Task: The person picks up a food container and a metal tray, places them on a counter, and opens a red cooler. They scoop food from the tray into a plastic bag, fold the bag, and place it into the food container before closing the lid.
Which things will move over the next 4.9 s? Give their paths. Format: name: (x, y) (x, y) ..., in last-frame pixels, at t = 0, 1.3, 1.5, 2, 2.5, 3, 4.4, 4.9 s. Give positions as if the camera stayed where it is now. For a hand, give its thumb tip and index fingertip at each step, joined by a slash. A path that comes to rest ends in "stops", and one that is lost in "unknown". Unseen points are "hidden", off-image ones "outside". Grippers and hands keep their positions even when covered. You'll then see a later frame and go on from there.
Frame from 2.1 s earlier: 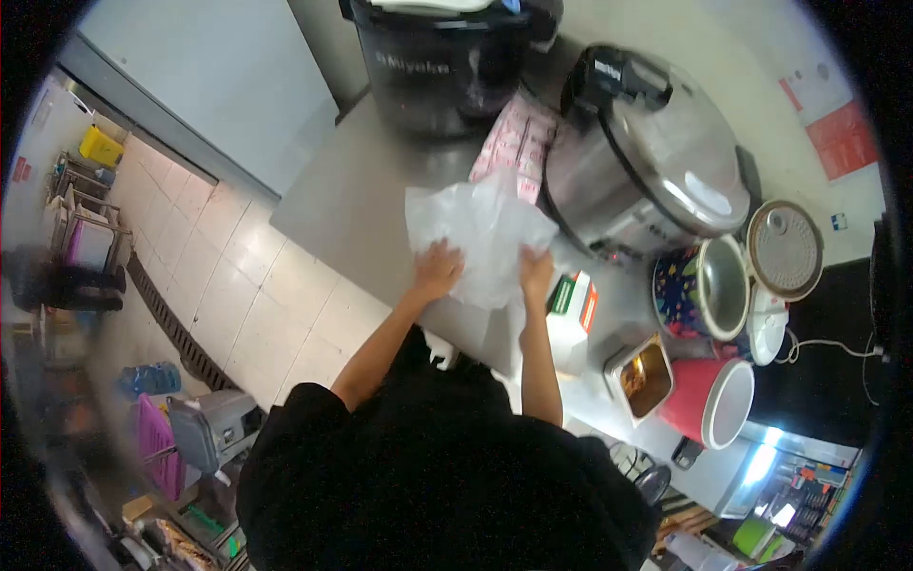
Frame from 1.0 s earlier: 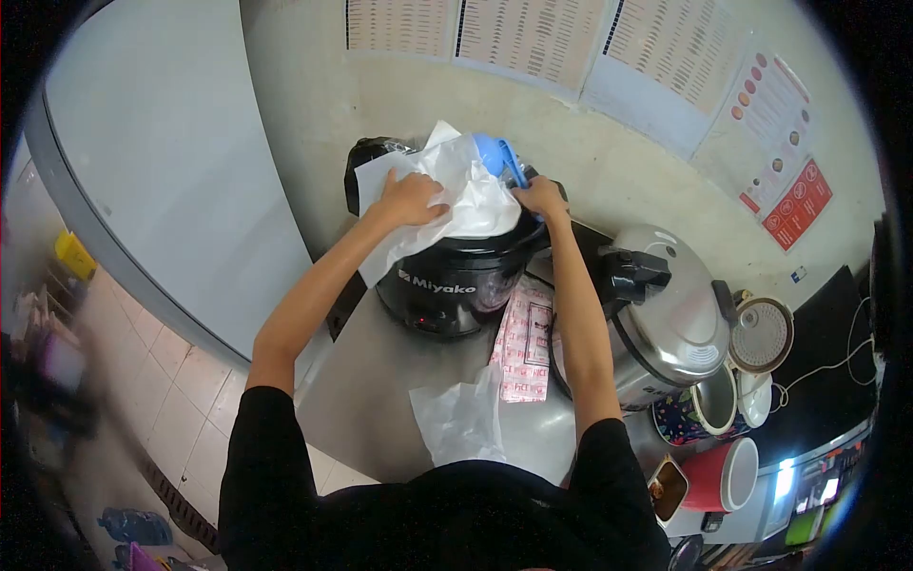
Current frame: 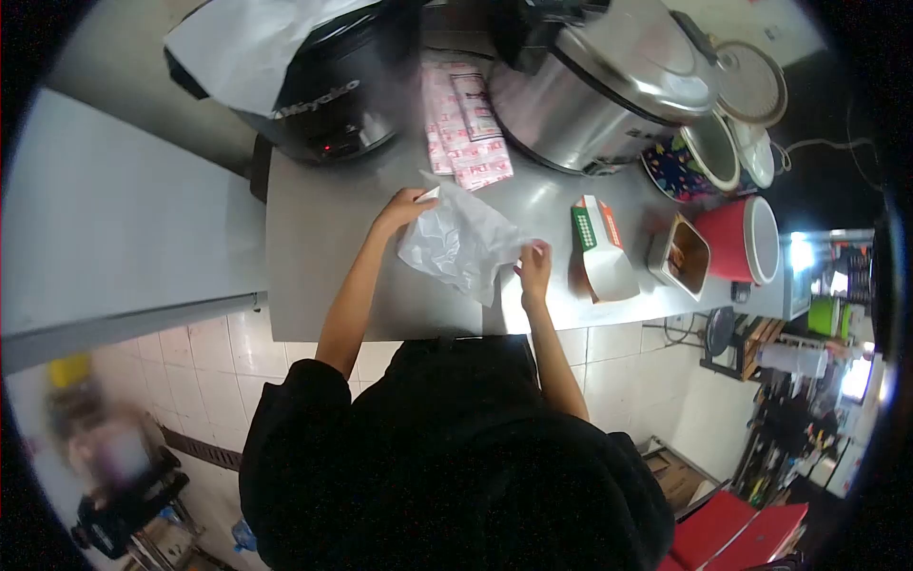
translucent white plastic sheet: (459, 243) (557, 267) (527, 272) (498, 270) (497, 271) (502, 276) (505, 279) (616, 276)
left hand: (430, 202)/(423, 195) (499, 268)/(497, 252) (475, 263)/(471, 246) (442, 267)/(441, 257) (474, 270)/(473, 240) (478, 293)/(471, 253) (451, 247)/(449, 234) (569, 244)/(564, 234)
right hand: (510, 250)/(519, 245) (607, 255)/(601, 254) (575, 261)/(572, 263) (542, 277)/(541, 273) (536, 271)/(539, 273) (540, 270)/(550, 261) (547, 271)/(558, 265) (655, 259)/(660, 253)

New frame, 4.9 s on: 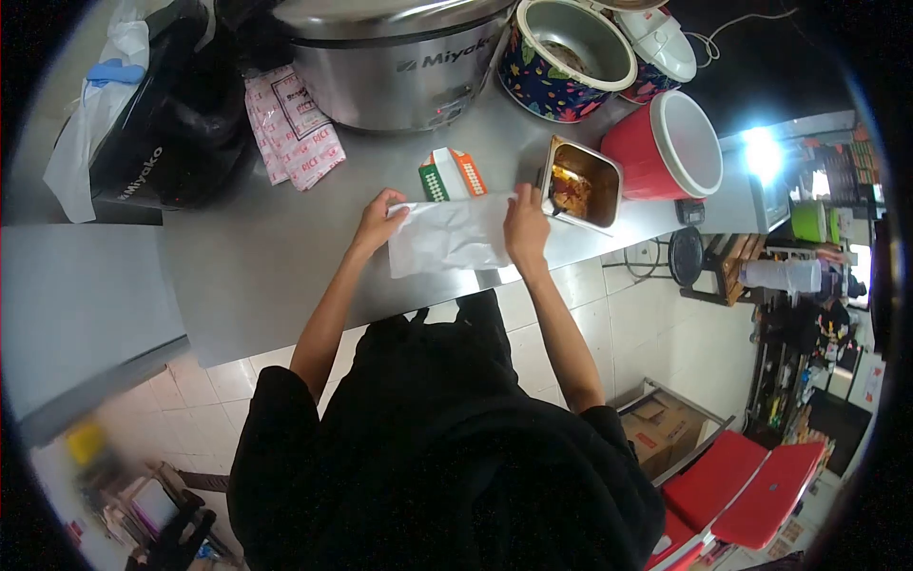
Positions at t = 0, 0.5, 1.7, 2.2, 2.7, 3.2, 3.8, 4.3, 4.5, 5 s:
translucent white plastic sheet: (449, 236) (485, 241) (486, 211) stops
square steel food tray: (581, 187) (581, 187) (565, 202) (569, 209) (573, 212) (580, 217) (587, 227) (594, 225) (593, 229) (586, 234)
dark long-handled spoon: hidden hidden (585, 214) (564, 210) (585, 207) (587, 225) (594, 239) (594, 240) (580, 243) (602, 243)
left hand: (405, 212)/(400, 203) (483, 256)/(473, 247) (537, 213)/(528, 216) (539, 214)/(534, 215) (541, 213)/(537, 214) (546, 214)/(535, 214) (553, 219)/(547, 217) (563, 216)/(557, 215) (565, 218)/(559, 217) (554, 219)/(549, 218)
right hand: (516, 199)/(521, 190) (546, 205)/(559, 188) (590, 220)/(594, 222) (583, 223)/(584, 226) (591, 216)/(588, 223) (591, 233)/(590, 231) (599, 247)/(598, 249) (594, 248)/(595, 250) (584, 244)/(580, 249) (604, 250)/(601, 254)

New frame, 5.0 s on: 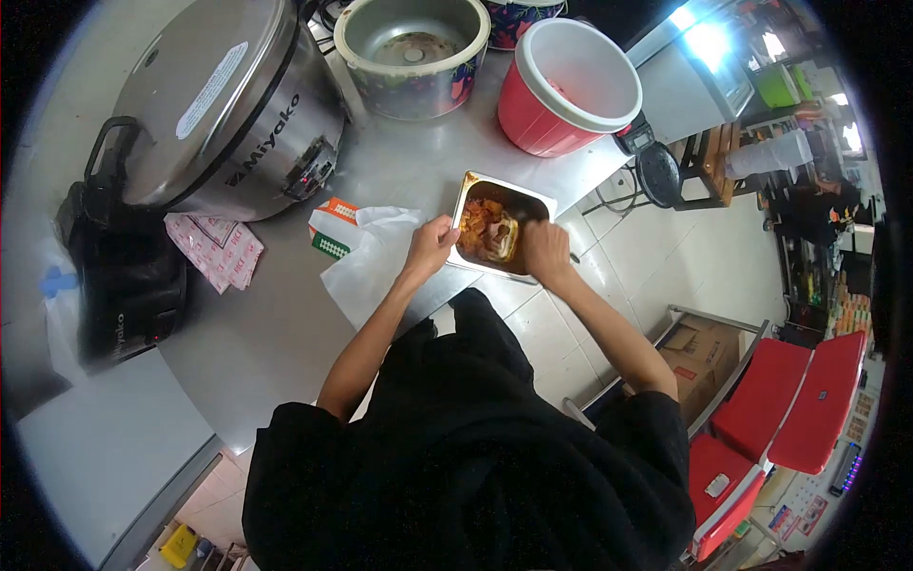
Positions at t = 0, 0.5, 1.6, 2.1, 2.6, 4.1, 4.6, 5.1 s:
translucent white plastic sheet: (369, 264) (369, 264) (368, 267) (346, 272) (327, 290) (329, 279) (328, 345) (328, 345)
square steel food tray: (502, 227) (504, 224) (510, 220) (510, 220) (510, 220) (509, 222) (418, 249) (304, 261)
dark long-handled spoon: (519, 233) (499, 245) (542, 240) (542, 240) (542, 240) (536, 238) (477, 245) (312, 280)
left hand: (458, 229)/(455, 229) (460, 229)/(457, 227) (377, 276)/(369, 265) (384, 285)/(360, 263) (368, 287)/(343, 257) (413, 250)/(393, 241) (382, 271)/(377, 266) (266, 285)/(261, 284)
right hand: (526, 237)/(527, 242) (506, 256)/(508, 258) (390, 253)/(386, 248) (374, 242)/(362, 219) (385, 264)/(377, 254) (537, 235)/(547, 220) (506, 256)/(500, 245) (349, 290)/(323, 272)

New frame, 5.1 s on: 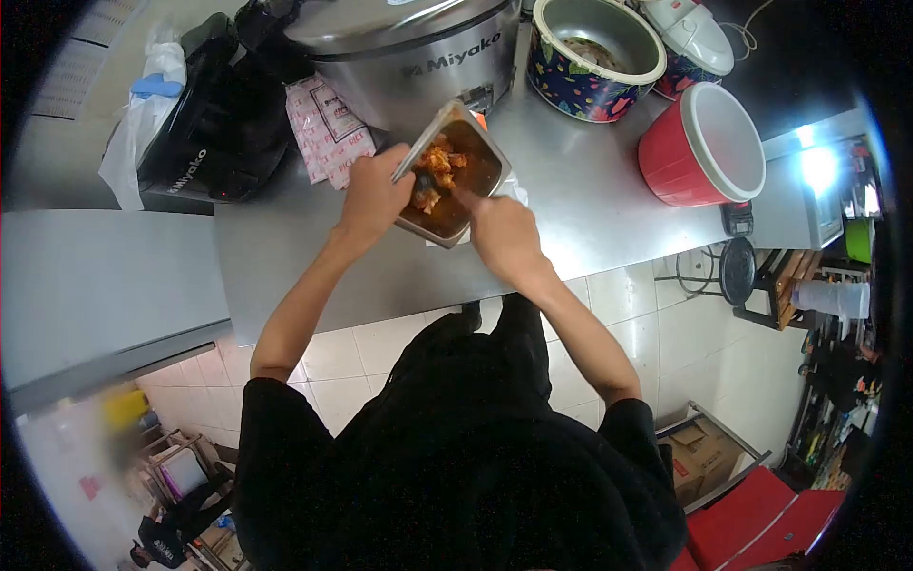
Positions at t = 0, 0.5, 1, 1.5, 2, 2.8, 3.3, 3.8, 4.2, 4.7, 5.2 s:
square steel food tray: (447, 174) (473, 169) (479, 173) (472, 152) (469, 146) (407, 163) (393, 164) (421, 165) (424, 162) stops
dark long-handled spoon: (447, 194) (496, 201) (484, 203) (495, 182) (488, 177) (491, 169) (485, 230) (441, 192) (460, 164) (455, 201) (450, 203)
left hand: (407, 171)/(402, 168) (444, 182)/(444, 178) (444, 195)/(445, 191) (443, 179)/(445, 178) (440, 154)/(440, 152) (378, 191)/(378, 190) (361, 194)/(359, 202) (393, 196)/(391, 199) (398, 195)/(396, 200) (399, 194)/(397, 195) (385, 186)/(385, 187)
right hand: (478, 219)/(460, 193) (523, 234)/(510, 205) (489, 223)/(488, 221) (503, 207)/(498, 184) (503, 203)/(499, 185) (508, 206)/(508, 206) (513, 243)/(507, 238) (478, 221)/(461, 195) (476, 188)/(464, 167) (487, 226)/(475, 211) (476, 222)/(467, 207)

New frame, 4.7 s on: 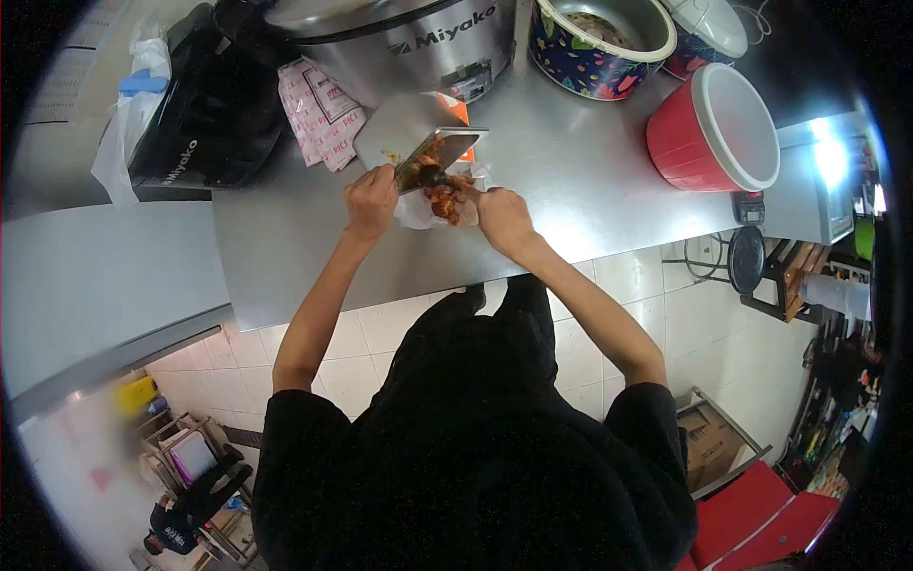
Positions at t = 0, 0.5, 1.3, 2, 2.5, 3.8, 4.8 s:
translucent white plastic sheet: (428, 207) (428, 207) (428, 207) (428, 207) (428, 207) (345, 181) (367, 200)
white, green and orange paper food box: (454, 111) (454, 111) (454, 111) (454, 111) (454, 111) (416, 146) (421, 176)
square steel food tray: (417, 141) (410, 138) (419, 148) (404, 143) (303, 197) (290, 216) (290, 216)
dark long-handled spoon: (451, 183) (446, 185) (432, 166) (463, 201) (415, 166) (315, 190) (315, 190)
left hand: (390, 177)/(387, 179) (375, 169)/(374, 171) (368, 157)/(358, 168) (365, 167)/(360, 172) (291, 234)/(287, 233) (440, 191)/(437, 175) (421, 197)/(425, 196)
right hand: (484, 209)/(472, 192) (473, 205)/(463, 189) (461, 184)/(448, 157) (500, 226)/(480, 204) (446, 191)/(445, 193) (449, 135)/(467, 121) (471, 185)/(467, 189)

